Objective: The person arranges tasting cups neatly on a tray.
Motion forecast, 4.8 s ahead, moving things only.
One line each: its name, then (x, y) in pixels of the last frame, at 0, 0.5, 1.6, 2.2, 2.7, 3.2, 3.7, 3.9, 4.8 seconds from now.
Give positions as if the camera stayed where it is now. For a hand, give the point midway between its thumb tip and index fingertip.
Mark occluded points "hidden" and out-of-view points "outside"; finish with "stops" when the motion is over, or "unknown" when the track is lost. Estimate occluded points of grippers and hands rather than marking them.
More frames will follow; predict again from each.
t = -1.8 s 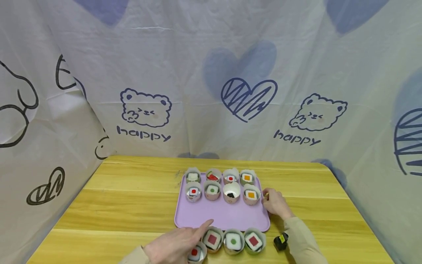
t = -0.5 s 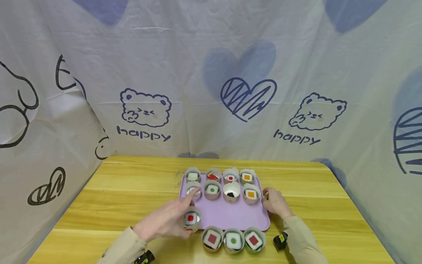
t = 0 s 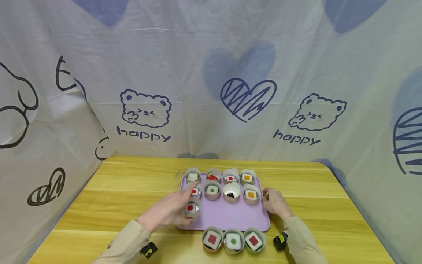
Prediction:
left hand: (194, 197) (194, 197) (193, 202) (192, 204) (191, 206) (191, 206) (192, 206) (193, 206) (199, 199)

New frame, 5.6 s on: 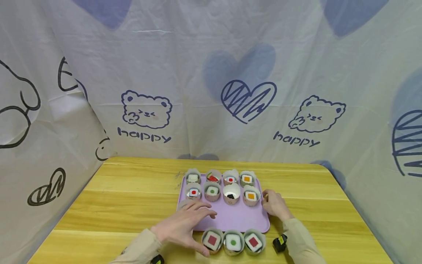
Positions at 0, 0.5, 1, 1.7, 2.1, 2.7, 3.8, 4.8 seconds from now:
pink paper cup with red-square sushi piece: (212, 241) (212, 241) (212, 241) (212, 242) (212, 241) (211, 239) (211, 218) (211, 205)
left hand: (212, 228) (214, 236) (215, 237) (215, 237) (215, 236) (214, 233) (214, 213) (214, 200)

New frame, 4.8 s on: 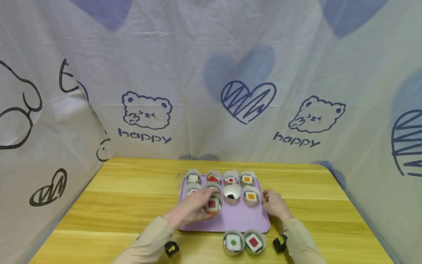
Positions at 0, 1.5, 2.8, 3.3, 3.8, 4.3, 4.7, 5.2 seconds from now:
left hand: (214, 200) (214, 204) (214, 205) (214, 204) (214, 204) (215, 203) (212, 197) (182, 182)

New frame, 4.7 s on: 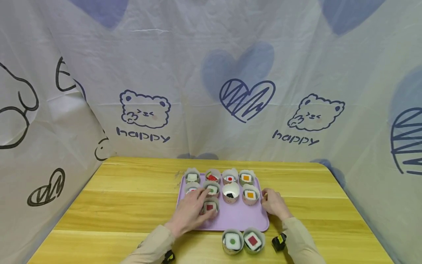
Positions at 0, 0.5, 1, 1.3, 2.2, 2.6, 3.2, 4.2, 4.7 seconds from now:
paper cup with green-dot sushi piece: (233, 242) (233, 242) (233, 242) (233, 242) (233, 242) (233, 242) (231, 242) (231, 239) (234, 228)
left hand: (211, 196) (181, 181) (179, 187) stops
right hand: (258, 195) (258, 195) (258, 195) (258, 195) (244, 192) (226, 221) (224, 245) (226, 238) (228, 226)

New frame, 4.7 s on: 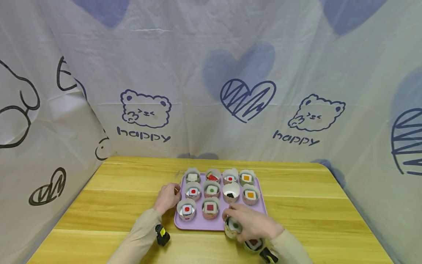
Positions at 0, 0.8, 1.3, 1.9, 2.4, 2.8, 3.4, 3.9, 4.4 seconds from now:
paper cup with green-dot sushi piece: (234, 227) (236, 213) (234, 211) stops
right hand: (229, 226) (230, 209) (227, 207) (225, 209) (225, 209) (224, 209) (224, 209) (224, 209) (223, 206)

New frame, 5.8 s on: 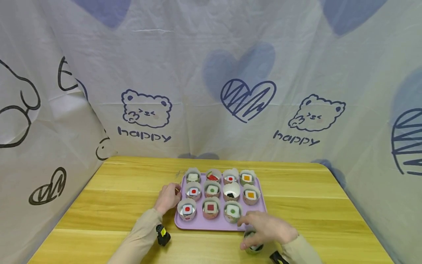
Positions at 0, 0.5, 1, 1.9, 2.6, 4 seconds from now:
green paper cup with red-square sushi piece: (254, 242) (254, 242) (251, 242) (251, 242) (253, 230) hidden
right hand: (237, 231) (238, 240) (243, 244) (245, 242) (245, 229) unknown

